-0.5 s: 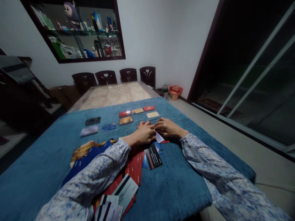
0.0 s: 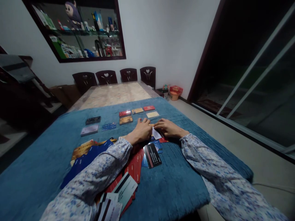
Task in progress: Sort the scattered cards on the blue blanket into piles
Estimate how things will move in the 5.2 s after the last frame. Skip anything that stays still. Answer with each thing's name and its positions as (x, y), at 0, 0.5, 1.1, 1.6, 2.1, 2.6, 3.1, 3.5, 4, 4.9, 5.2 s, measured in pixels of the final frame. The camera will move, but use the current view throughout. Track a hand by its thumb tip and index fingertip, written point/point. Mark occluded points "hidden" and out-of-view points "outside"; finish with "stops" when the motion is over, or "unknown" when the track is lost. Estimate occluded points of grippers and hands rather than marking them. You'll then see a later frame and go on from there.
small stack of lavender cards: (156, 134) (155, 132) (153, 132) (152, 132) (151, 131) (150, 127) (150, 126) (150, 126) (150, 126) (148, 128) (143, 128)
left hand: (151, 133)/(152, 129) (160, 138)/(153, 136) (156, 139)/(151, 134) (149, 137)/(147, 137) (144, 132)/(146, 135) (142, 131)/(147, 123) (142, 132)/(145, 125) (142, 132)/(145, 124) (143, 132)/(146, 123) (141, 134)/(144, 127) (134, 135)/(138, 128)
right hand: (161, 131)/(152, 130) (158, 131)/(157, 132) (156, 132)/(151, 132) (156, 132)/(151, 132) (156, 129)/(153, 129) (155, 127)/(151, 122) (156, 128)/(151, 123) (155, 129)/(150, 122) (155, 130)/(150, 121) (152, 132)/(148, 124) (147, 133)/(143, 125)

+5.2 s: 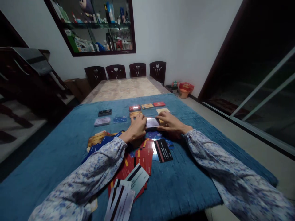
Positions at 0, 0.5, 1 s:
small stack of lavender cards: (153, 123) (139, 122) (120, 122)
left hand: (144, 129)/(148, 122) (130, 129)/(135, 122) (113, 127)/(117, 122)
right hand: (157, 128)/(153, 120) (143, 127)/(141, 121) (126, 126)/(125, 120)

